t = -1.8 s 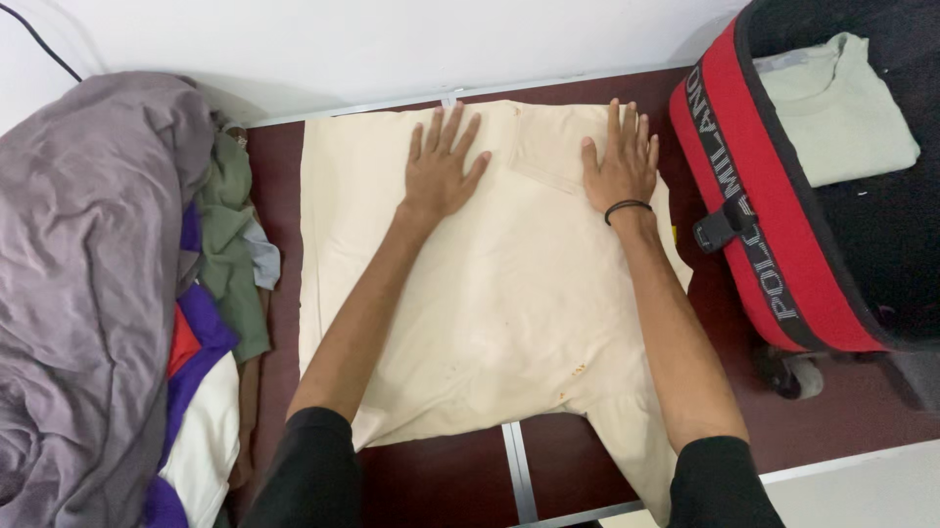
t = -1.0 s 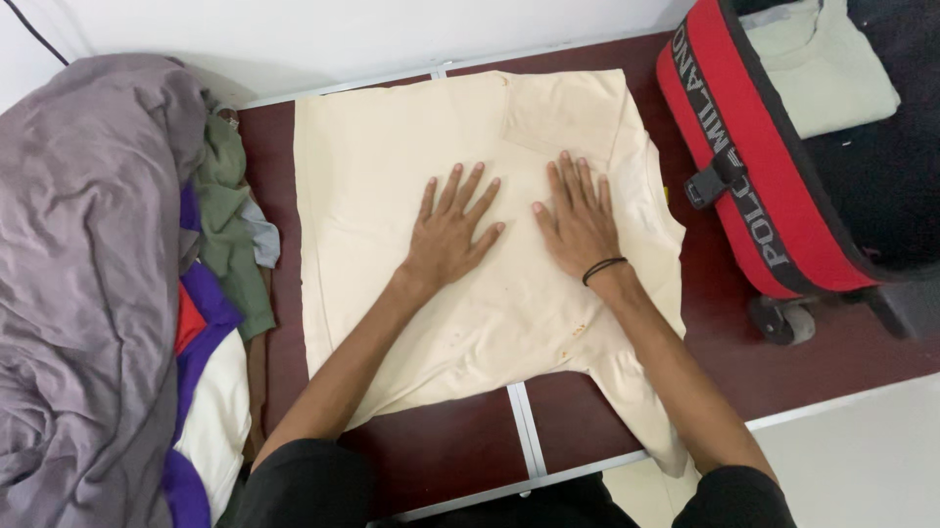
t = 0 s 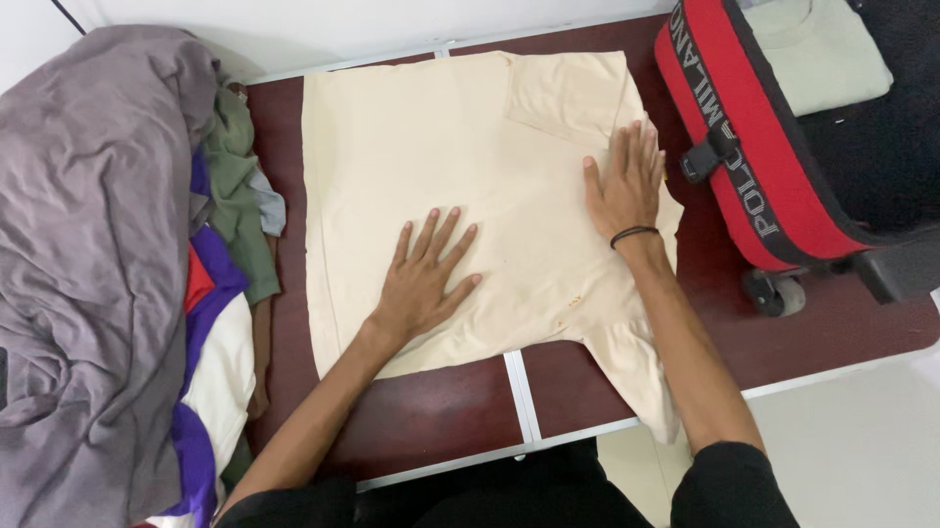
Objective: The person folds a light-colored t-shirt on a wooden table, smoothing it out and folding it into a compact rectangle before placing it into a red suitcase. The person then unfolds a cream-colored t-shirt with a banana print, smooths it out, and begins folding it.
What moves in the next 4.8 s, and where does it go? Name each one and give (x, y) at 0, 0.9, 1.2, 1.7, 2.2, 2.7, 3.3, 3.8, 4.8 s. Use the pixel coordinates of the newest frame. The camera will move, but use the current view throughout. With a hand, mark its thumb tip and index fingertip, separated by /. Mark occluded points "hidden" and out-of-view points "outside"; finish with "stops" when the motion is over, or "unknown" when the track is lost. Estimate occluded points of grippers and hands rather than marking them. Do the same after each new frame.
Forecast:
left hand: (478, 278)/(474, 224) (400, 326)/(383, 275) (409, 363)/(405, 309) (371, 410)/(363, 373) (339, 410)/(345, 396) (426, 357)/(423, 338) (432, 360)/(412, 309) (463, 312)/(445, 261) (549, 165)/(552, 124)
right hand: (585, 160)/(624, 124) (576, 283)/(592, 232) (552, 319)/(563, 261) (561, 361)/(564, 310) (578, 376)/(567, 362) (526, 355)/(519, 331) (503, 313)/(516, 260) (527, 280)/(538, 234) (599, 168)/(633, 136)

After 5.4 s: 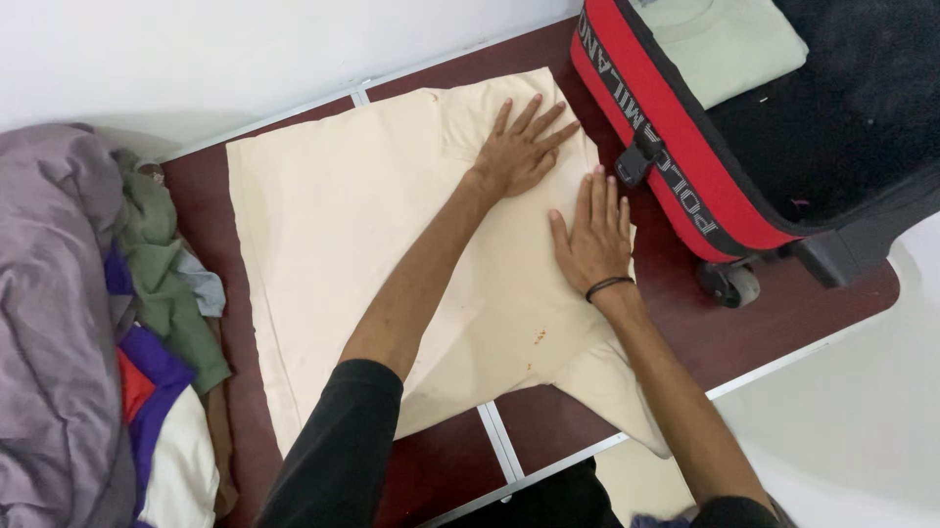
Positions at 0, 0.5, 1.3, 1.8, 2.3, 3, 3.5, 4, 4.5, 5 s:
cream t-shirt with banana print: (438, 257) (438, 257) (438, 257) (438, 257) (438, 257) (438, 257) (438, 257) (440, 271) (440, 279) (438, 279)
left hand: (554, 155)/(575, 123) (551, 190)/(560, 145) (346, 237)/(309, 200) (512, 347)/(518, 292) (565, 415)/(576, 348) (581, 426)/(593, 364) (554, 448)/(561, 401) (569, 419)/(585, 405) (573, 396)/(581, 391) (572, 383)/(585, 369)
right hand: (554, 216)/(591, 175) (569, 239)/(610, 198) (563, 252)/(593, 209) (572, 285)/(595, 241) (587, 319)/(590, 275) (608, 320)/(602, 279) (613, 322)/(609, 281) (666, 397)/(657, 356) (656, 431)/(647, 419) (656, 345)/(643, 335)

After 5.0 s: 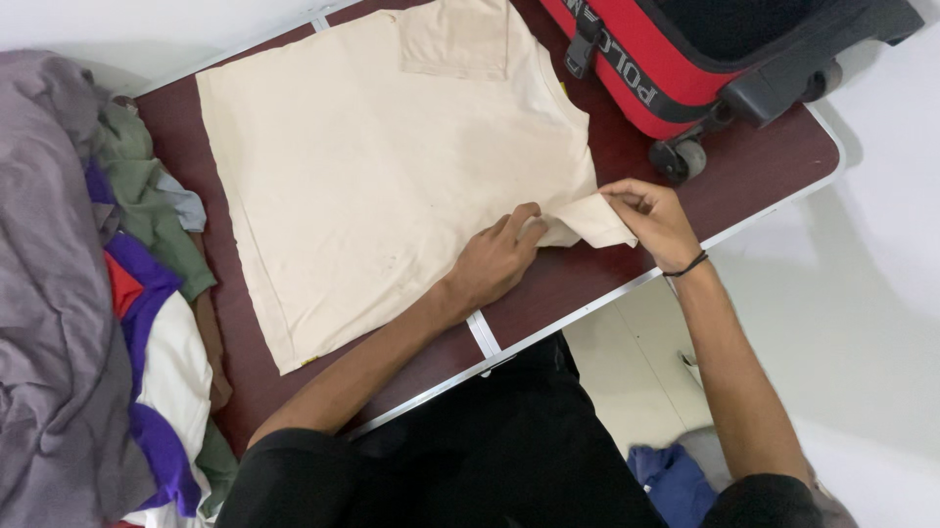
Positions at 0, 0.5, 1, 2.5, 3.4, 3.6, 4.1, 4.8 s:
left hand: (532, 243)/(541, 224) (490, 212)/(474, 193) (498, 235)/(489, 196) (519, 205)/(503, 143) (513, 261)/(516, 210) (500, 238)/(503, 193) (318, 147)/(293, 111) (429, 240)/(410, 192)
right hand: (607, 199)/(596, 195) (586, 153)/(572, 162) (547, 150)/(555, 140) (543, 158)/(556, 113) (518, 128)/(537, 85) (497, 136)/(508, 93) (488, 147)/(499, 104) (428, 220)/(423, 171)

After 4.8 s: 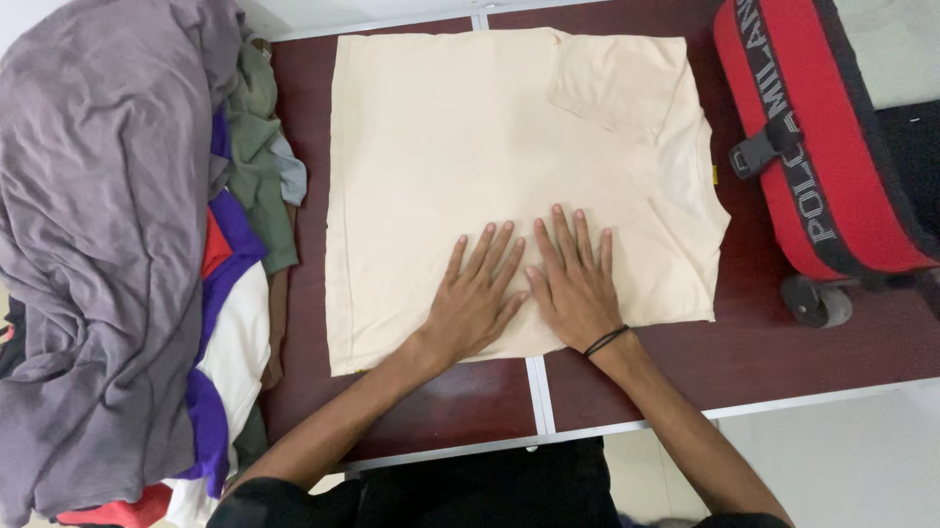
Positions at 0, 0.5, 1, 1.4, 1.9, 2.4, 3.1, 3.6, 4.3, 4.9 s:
left hand: (525, 294)/(521, 238) (415, 315)/(402, 263) (464, 315)/(450, 261) (411, 316)/(391, 266) (548, 284)/(541, 224) (474, 104)/(461, 57) (515, 74)/(511, 24) (452, 58)/(433, 14) (555, 50)/(558, 6) (567, 61)/(578, 27)
right hand: (529, 271)/(541, 219) (528, 277)/(541, 225) (482, 305)/(493, 252) (490, 306)/(503, 251) (592, 245)/(609, 195) (592, 241)/(614, 191) (592, 109)/(597, 77) (572, 83)/(588, 42) (584, 75)/(619, 32) (604, 49)/(638, 13)

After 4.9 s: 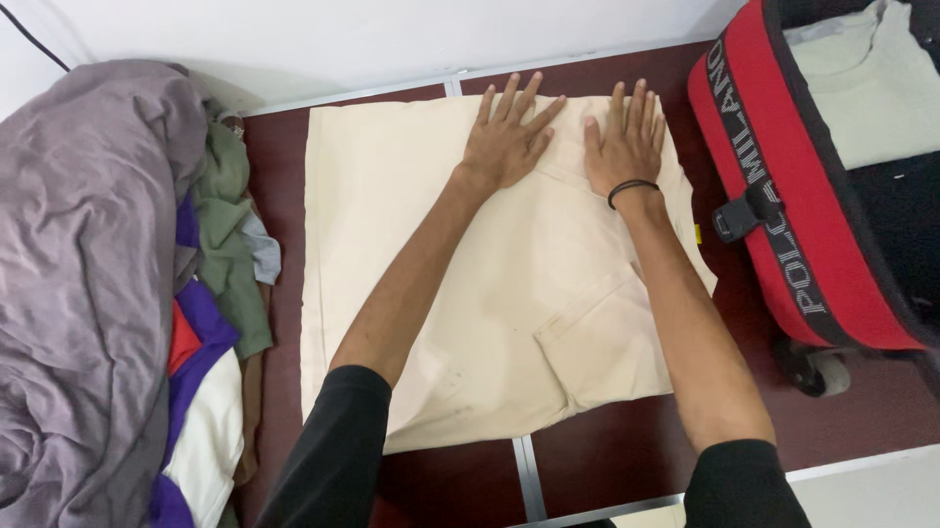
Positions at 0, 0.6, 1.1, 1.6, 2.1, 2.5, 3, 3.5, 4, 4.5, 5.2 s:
cream t-shirt with banana print: (502, 267) (502, 267) (502, 267) (502, 267) (502, 267) (502, 267) (502, 267) (497, 273) (484, 250) (493, 229) (494, 230)
left hand: (552, 132)/(561, 98) (397, 134)/(387, 94) (458, 207)/(443, 153) (427, 290)/(422, 238) (483, 379)/(485, 322) (410, 417)/(410, 362) (372, 493)/(373, 435) (303, 496)/(306, 485) (262, 359)/(266, 343) (299, 306)/(282, 282) (538, 347)/(553, 299)
right hand: (589, 120)/(623, 83) (590, 126)/(629, 89) (569, 205)/(584, 160) (628, 264)/(670, 221) (583, 338)/(603, 282) (645, 340)/(668, 289) (642, 424)/(649, 386) (670, 425)/(667, 416) (677, 357)/(676, 344) (653, 300)/(658, 275) (614, 317)/(622, 269)

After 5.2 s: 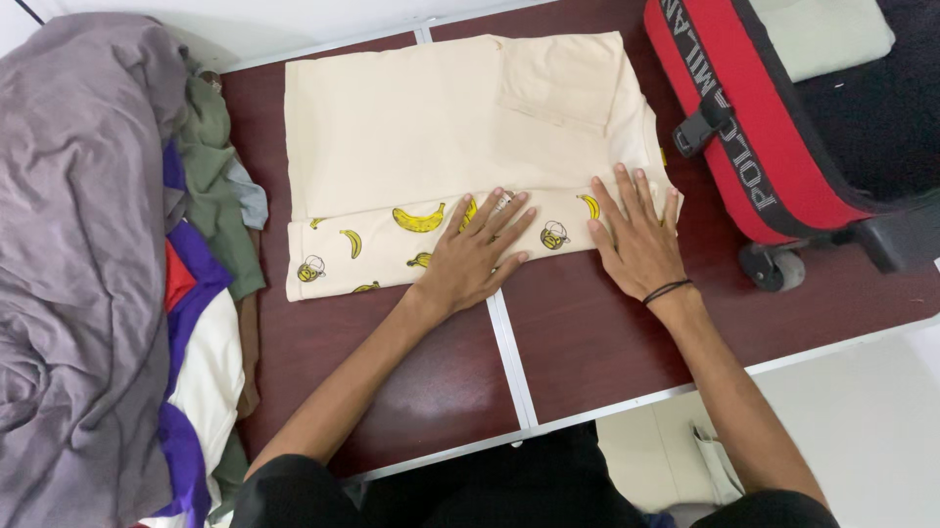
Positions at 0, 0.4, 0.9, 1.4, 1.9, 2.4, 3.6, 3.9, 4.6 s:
cream t-shirt with banana print: (476, 164) (475, 162) (473, 162) (469, 165) (471, 164) (473, 161) (485, 200) (490, 197) (482, 194)
left hand: (525, 256)/(534, 209) (470, 234)/(468, 188) (386, 208)/(377, 203) (440, 256)/(436, 210) (369, 242)/(342, 199) (418, 234)/(400, 183) (361, 220)/(339, 174) (501, 282)/(516, 240) (418, 238)/(407, 187)
right hand: (592, 223)/(595, 179) (570, 212)/(569, 183) (582, 192)/(580, 181) (482, 241)/(481, 196) (549, 218)/(558, 172) (553, 216)/(568, 171) (563, 275)/(605, 231) (528, 273)/(540, 228) (581, 274)/(606, 233)

